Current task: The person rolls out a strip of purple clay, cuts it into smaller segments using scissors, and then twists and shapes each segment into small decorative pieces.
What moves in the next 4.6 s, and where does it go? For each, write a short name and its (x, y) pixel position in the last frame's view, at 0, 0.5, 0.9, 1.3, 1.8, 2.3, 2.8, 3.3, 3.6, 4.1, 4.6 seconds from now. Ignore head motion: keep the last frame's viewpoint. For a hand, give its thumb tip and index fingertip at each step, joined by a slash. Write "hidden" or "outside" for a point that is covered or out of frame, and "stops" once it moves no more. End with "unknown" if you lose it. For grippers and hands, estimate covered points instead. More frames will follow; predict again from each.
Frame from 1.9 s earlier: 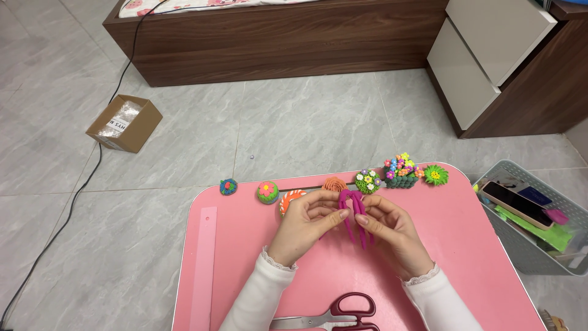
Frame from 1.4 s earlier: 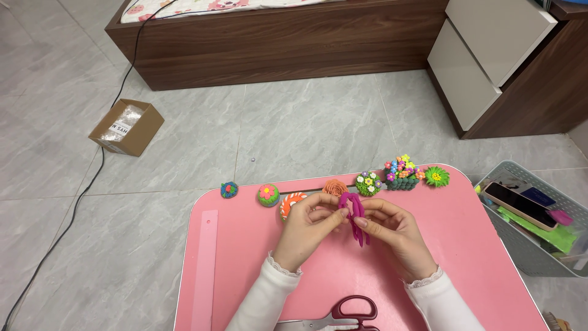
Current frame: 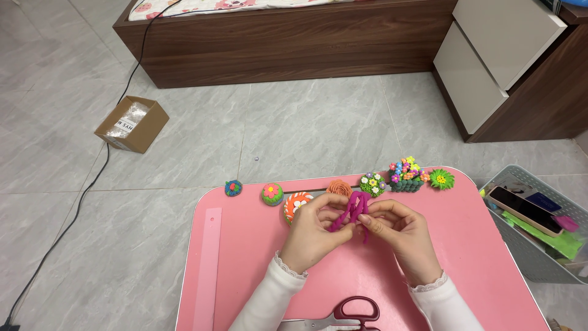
left hand: (351, 231)/(351, 204) (349, 227)/(352, 203) (350, 219)/(350, 196) (347, 221)/(351, 199) (350, 217)/(350, 196) (351, 220)/(351, 202) (352, 221)/(352, 200) (353, 218)/(357, 201) (357, 226)/(355, 205) stops
right hand: (366, 223)/(365, 210) (366, 223)/(369, 217) (361, 230)/(354, 225) (366, 226)/(363, 221) (362, 224)/(361, 215) (364, 225)/(364, 214) (366, 223)/(363, 215) (378, 218)/(371, 209) (378, 219)/(369, 212) (370, 225)/(368, 211) (379, 223)/(370, 209)

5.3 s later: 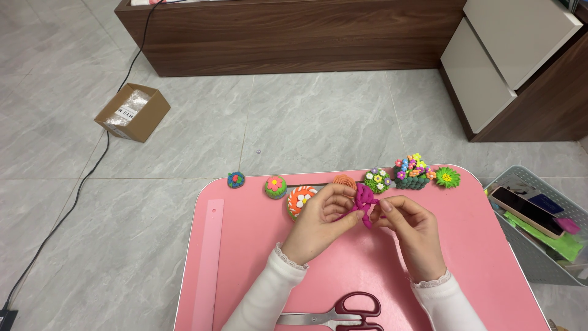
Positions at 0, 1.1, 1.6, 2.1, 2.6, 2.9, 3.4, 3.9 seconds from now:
braided magenta clay strip: (366, 201) (363, 204) (364, 207) (365, 201) (370, 199) (373, 198) (374, 198) (380, 197)
left hand: (359, 219)/(356, 195) (358, 222)/(355, 196) (355, 222)/(359, 200) (349, 220)/(354, 192) (353, 212)/(354, 195) (352, 224)/(361, 195) (361, 221)/(366, 195) (362, 227)/(373, 198)
right hand: (385, 206)/(376, 209) (374, 222)/(365, 215) (374, 220)/(364, 221) (375, 218)/(368, 210) (373, 218)/(372, 208) (372, 218)/(370, 210) (370, 221)/(368, 204) (375, 217)/(369, 204)

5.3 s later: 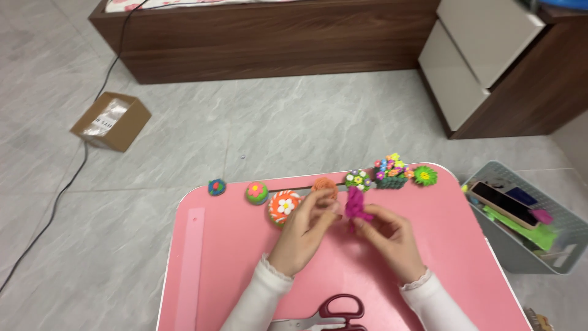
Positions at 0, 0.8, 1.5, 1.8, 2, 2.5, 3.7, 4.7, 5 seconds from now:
braided magenta clay strip: (356, 204) (341, 235) (339, 237) (341, 239) (337, 238) (335, 240) (329, 246) stops
left hand: (332, 214)/(334, 194) (334, 235)/(328, 215) (327, 230)/(328, 211) (328, 233)/(323, 216) (330, 233)/(330, 217) (330, 234)/(329, 226) (331, 251)/(331, 236) (328, 243)/(325, 231) (329, 243)/(322, 222)
right hand: (358, 227)/(354, 209) (355, 241)/(353, 222) (359, 225)/(356, 209) (361, 220)/(354, 212) (348, 224)/(340, 211) (342, 231)/(336, 225) (338, 243)/(333, 237) (334, 253)/(331, 235) (332, 253)/(327, 230)

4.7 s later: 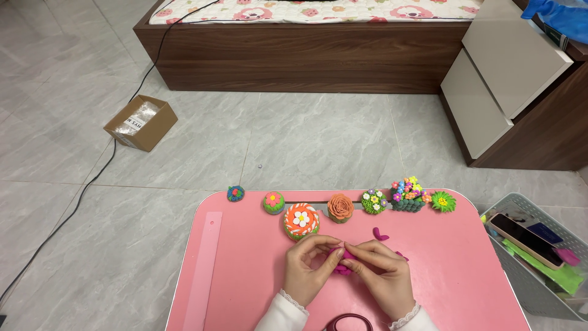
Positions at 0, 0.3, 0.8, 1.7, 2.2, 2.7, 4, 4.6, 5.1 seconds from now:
braided magenta clay strip: (342, 261) (344, 263) (346, 260) (350, 260) (346, 257) (350, 255) (348, 250) (340, 255) (338, 256)
small bent magenta clay piece: (379, 235) (379, 235) (379, 235) (379, 235) (379, 235) (379, 235) (379, 235) (386, 229) (407, 229)
left hand: (341, 255)/(339, 243) (342, 256)/(336, 234) (346, 254)/(342, 240) (348, 251)/(352, 240) (347, 251)/(345, 239) (347, 249)/(348, 237) (341, 243)/(341, 236) stops
right hand: (346, 266)/(345, 248) (344, 266)/(341, 242) (349, 259)/(345, 248) (354, 256)/(347, 246) (348, 263)/(344, 247) (350, 260)/(350, 237) (364, 252)/(362, 231) (384, 238)/(385, 232) (412, 241)/(402, 223)

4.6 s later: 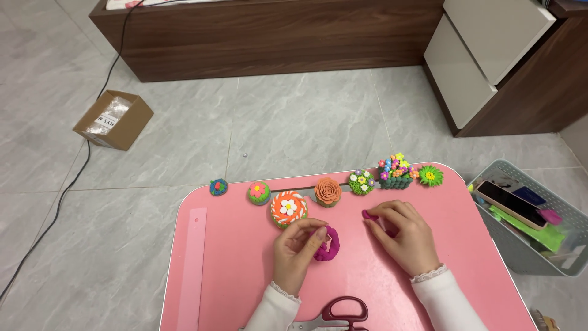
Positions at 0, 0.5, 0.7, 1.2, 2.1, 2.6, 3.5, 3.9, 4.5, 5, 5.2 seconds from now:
braided magenta clay strip: (326, 245) (325, 246) (325, 246) (324, 246) (320, 245) (320, 243) (319, 261) (317, 260) (312, 258) (318, 261) (318, 262)
small bent magenta clay piece: (369, 215) (391, 212) (395, 210) (406, 206) (394, 233) (390, 236) (345, 246) (342, 245) (329, 234) (342, 247) (345, 245)
left hand: (324, 234)/(324, 225) (323, 234)/(324, 228) (323, 234)/(324, 227) (321, 232)/(324, 228) (318, 232)/(320, 225) (318, 232)/(322, 227) (350, 261)/(348, 236) (345, 258)/(341, 244) (334, 245)/(331, 229) (346, 258)/(342, 247) (346, 255)/(345, 238)
right hand: (370, 222)/(370, 216) (397, 223)/(387, 206) (399, 221)/(390, 206) (408, 217)/(401, 197) (391, 234)/(396, 232) (382, 242)/(389, 239) (344, 245)/(348, 240) (349, 243)/(352, 236) (373, 230)/(372, 222) (353, 243)/(352, 241) (361, 238)/(356, 237)

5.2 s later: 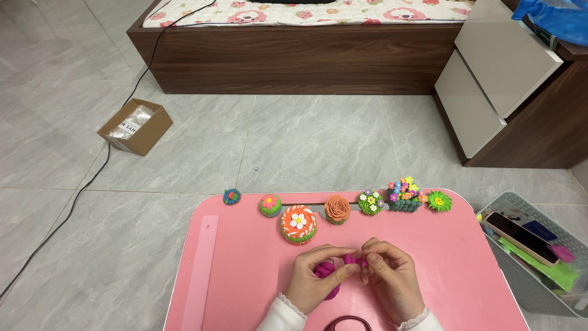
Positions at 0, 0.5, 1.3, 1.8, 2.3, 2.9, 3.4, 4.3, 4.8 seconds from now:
braided magenta clay strip: (326, 276) (329, 279) (329, 282) (332, 272) (330, 266) (332, 262) stops
small bent magenta clay piece: (355, 261) (351, 264) (360, 258) (358, 253) (362, 249) (358, 249) (357, 250) stops
left hand: (354, 272)/(355, 254) (356, 275)/(357, 254) (339, 256)/(343, 236) (334, 257)/(343, 242) (329, 271)/(340, 241) (335, 266)/(337, 242) (337, 261)/(336, 240) stops
right hand: (369, 256)/(364, 255) (353, 264)/(356, 262) (355, 266)/(349, 252) (353, 261)/(350, 249) (360, 253)/(351, 250) (355, 254)/(349, 241) (355, 258)/(352, 242) (359, 255)/(350, 249) (363, 250)/(352, 247)

